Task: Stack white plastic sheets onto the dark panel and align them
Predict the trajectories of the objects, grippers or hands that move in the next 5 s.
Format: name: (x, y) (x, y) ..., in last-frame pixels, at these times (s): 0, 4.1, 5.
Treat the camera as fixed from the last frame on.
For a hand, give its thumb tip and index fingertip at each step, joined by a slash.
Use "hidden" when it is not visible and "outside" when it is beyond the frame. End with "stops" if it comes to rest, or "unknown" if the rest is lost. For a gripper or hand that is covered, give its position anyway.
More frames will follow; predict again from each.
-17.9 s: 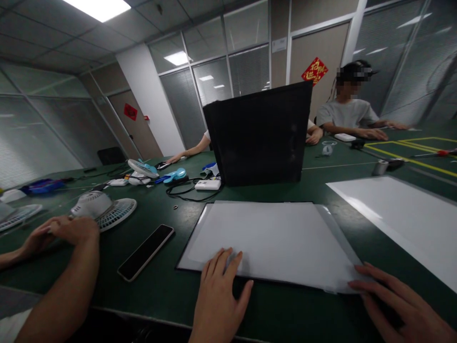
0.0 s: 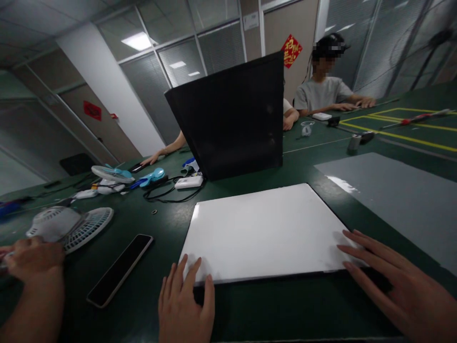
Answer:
translucent plastic sheet: (403, 202) (267, 239) (271, 240)

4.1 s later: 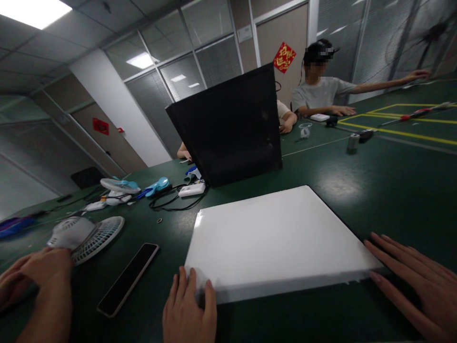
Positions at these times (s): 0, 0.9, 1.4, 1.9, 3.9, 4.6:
left hand: (208, 282)/(199, 272) (205, 286)/(199, 266) (180, 298)/(182, 282) (186, 292)/(186, 275) (191, 288)/(193, 248) (188, 280)/(191, 254)

